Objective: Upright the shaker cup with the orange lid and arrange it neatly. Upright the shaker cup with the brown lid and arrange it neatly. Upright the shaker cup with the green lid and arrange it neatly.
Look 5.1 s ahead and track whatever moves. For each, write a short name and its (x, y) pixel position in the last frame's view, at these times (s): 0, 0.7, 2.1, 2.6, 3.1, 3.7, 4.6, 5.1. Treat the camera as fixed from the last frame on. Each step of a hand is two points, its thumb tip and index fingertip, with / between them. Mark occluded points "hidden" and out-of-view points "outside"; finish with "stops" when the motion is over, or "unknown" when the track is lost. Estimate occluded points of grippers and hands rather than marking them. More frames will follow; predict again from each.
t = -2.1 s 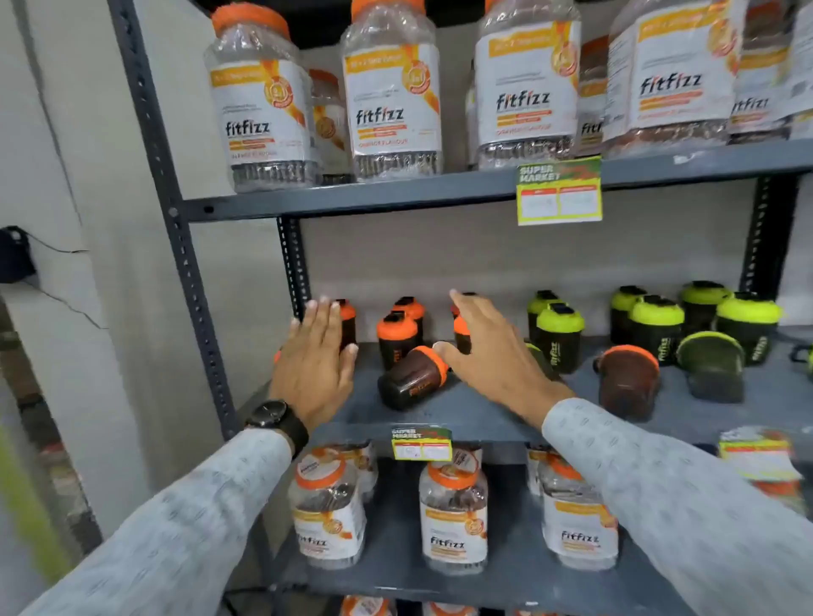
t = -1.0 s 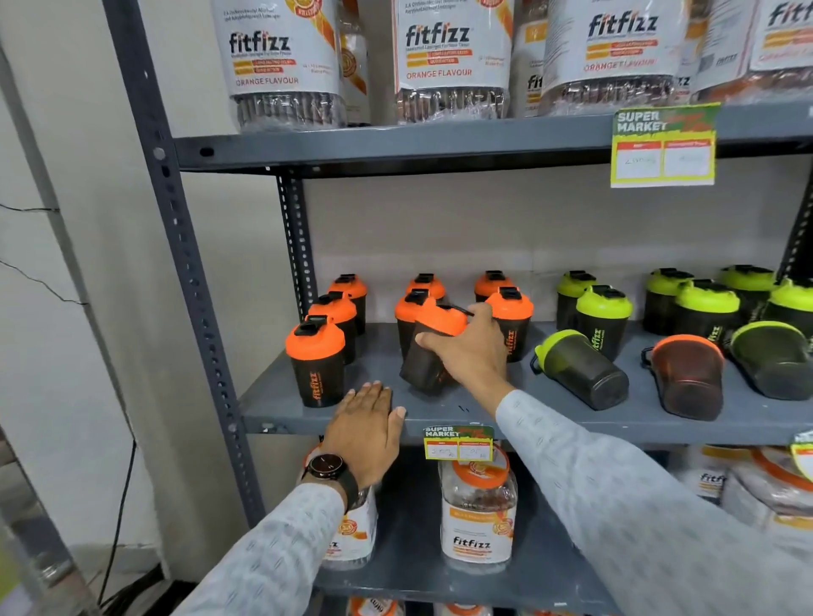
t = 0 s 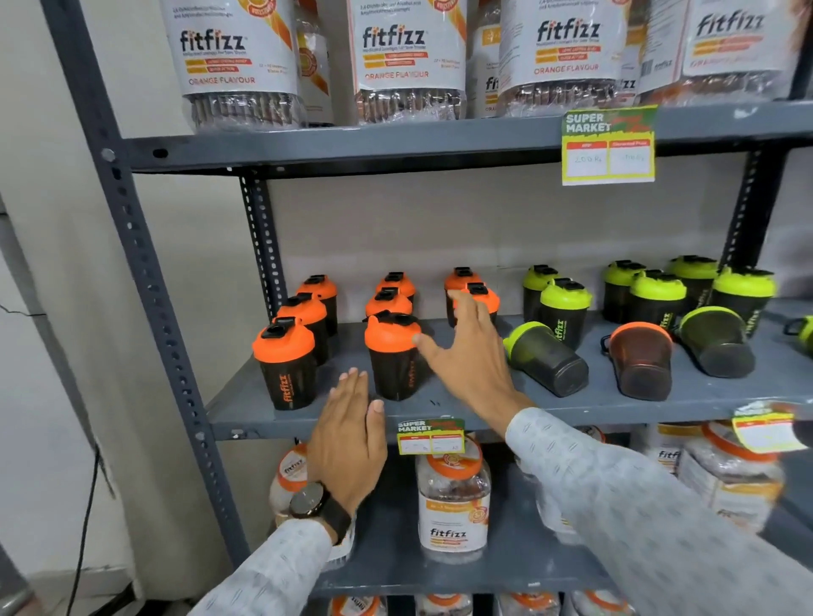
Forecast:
dark brownish shaker cup with orange lid: (640, 359) (637, 362) (486, 346) stops
black shaker cup with green lid: (546, 357) (546, 357) (546, 357) (546, 359) (557, 332) (577, 342) stops
black shaker cup with green lid: (716, 340) (716, 340) (716, 340) (716, 340) (716, 340) (716, 340) (722, 341) (698, 343)
left hand: (374, 402)/(361, 376) (486, 405)/(461, 385) (481, 409)/(457, 383) (483, 410)/(458, 388) (483, 409)/(459, 384) (484, 410)/(459, 384) (704, 383)/(667, 354) (690, 377)/(641, 366)
right hand: (416, 338)/(450, 293) (622, 328)/(681, 320) (467, 359)/(514, 324) (536, 326)/(566, 336) (545, 322)/(563, 330) (559, 353)/(604, 344) (766, 324)/(782, 315) (713, 319)/(726, 330)

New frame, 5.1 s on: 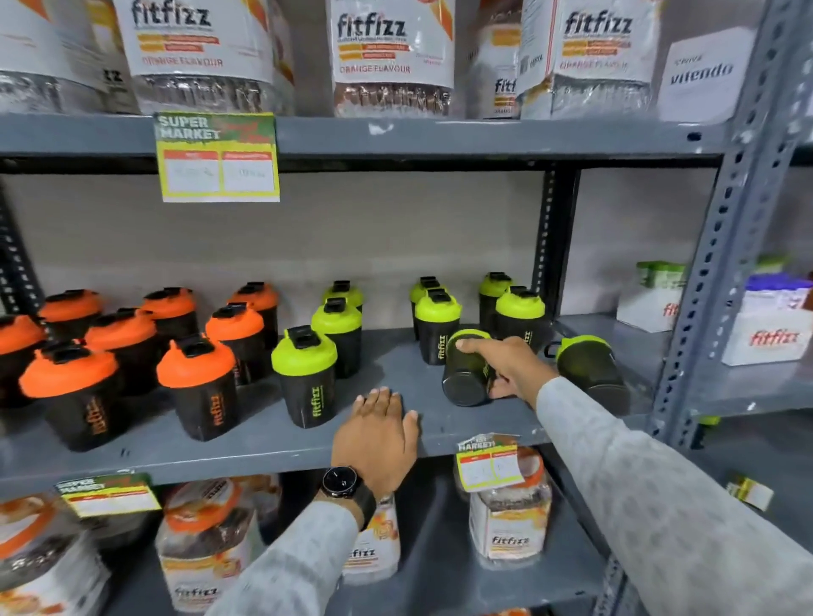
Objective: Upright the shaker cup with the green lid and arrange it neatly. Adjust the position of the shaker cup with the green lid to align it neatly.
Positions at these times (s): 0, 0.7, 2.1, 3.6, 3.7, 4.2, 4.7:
black shaker cup with green lid and loop: (592, 372) (592, 372) (576, 328) (548, 360) (550, 358) (567, 353) (567, 354)
left hand: (410, 412)/(394, 395) (409, 412)/(396, 392) (410, 412)/(397, 392) (524, 380)/(439, 357) (512, 375)/(437, 355) (503, 387)/(443, 350) (498, 384)/(446, 361)
right hand: (457, 346)/(479, 355) (452, 382)/(485, 335) (544, 333)/(602, 315) (544, 391)/(565, 334) (542, 392)/(556, 345) (547, 382)/(588, 349) (549, 388)/(581, 362)

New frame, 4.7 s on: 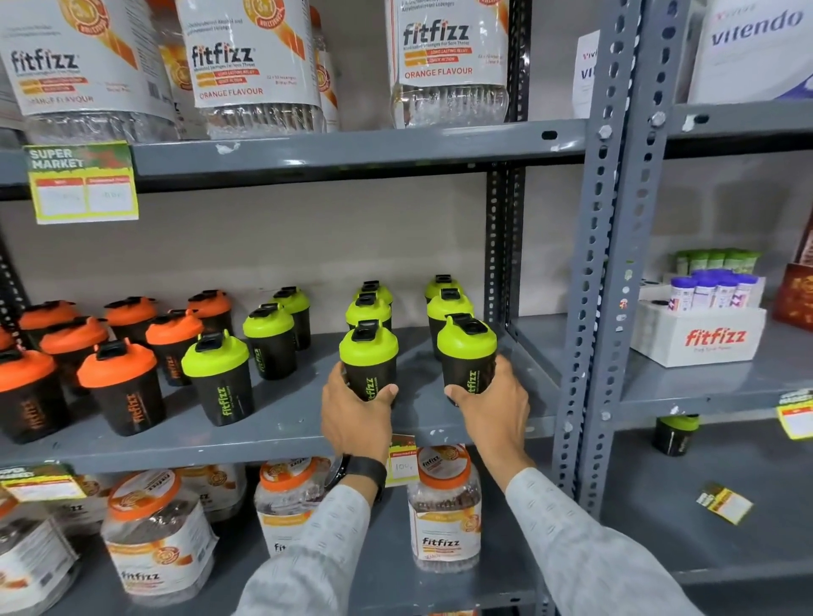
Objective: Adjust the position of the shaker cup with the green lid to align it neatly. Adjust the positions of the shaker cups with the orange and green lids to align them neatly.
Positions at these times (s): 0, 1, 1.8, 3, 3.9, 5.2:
black shaker cup with green lid: (220, 377) (220, 377) (220, 377) (220, 374) (238, 375) (239, 372)
black shaker cup with green lid and loop: (467, 356) (468, 356) (468, 359) (417, 363) stops
left hand: (395, 385)/(346, 363) (393, 388)/(345, 361) (383, 396)/(327, 373) (147, 404)/(80, 394) (139, 405)/(97, 378) (143, 409)/(101, 391)
right hand: (448, 390)/(485, 364) (447, 394)/(490, 360) (458, 397)/(513, 360) (178, 411)/(247, 366) (197, 413)/(252, 384) (213, 411)/(255, 380)

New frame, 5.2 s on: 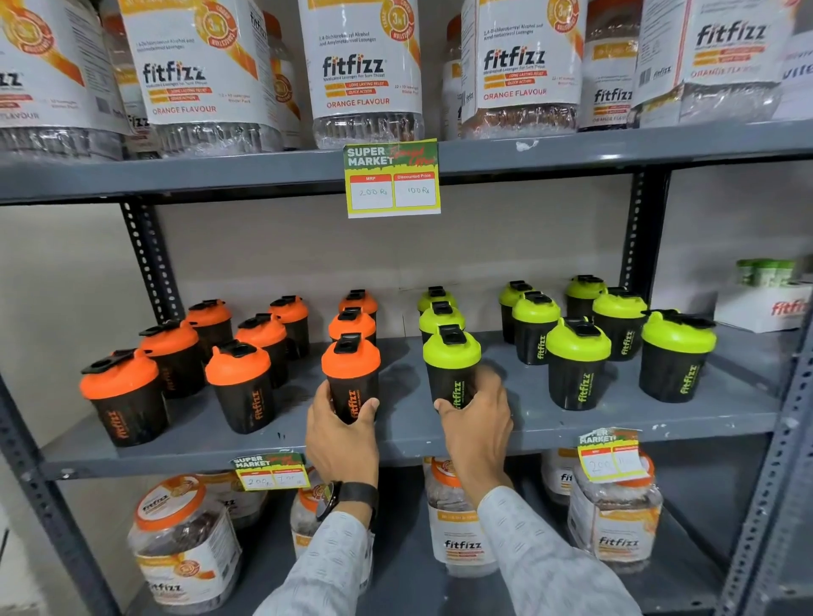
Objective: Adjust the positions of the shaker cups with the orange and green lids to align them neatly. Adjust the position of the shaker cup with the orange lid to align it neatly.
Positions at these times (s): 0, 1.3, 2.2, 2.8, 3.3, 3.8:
black shaker cup with orange lid: (241, 386) (241, 386) (233, 385) (224, 387) (232, 388) (235, 388)
black shaker cup with orange lid: (124, 398) (102, 396) stops
left hand: (375, 401)/(332, 382) (143, 417)/(74, 408) (144, 412)/(95, 391) (140, 415)/(69, 399) (138, 420)/(90, 400) (138, 420)/(92, 399)
right hand: (437, 403)/(475, 374) (222, 428)/(272, 371) (198, 416)/(249, 390) (196, 417)/(275, 378) (199, 424)/(249, 395) (206, 422)/(251, 395)

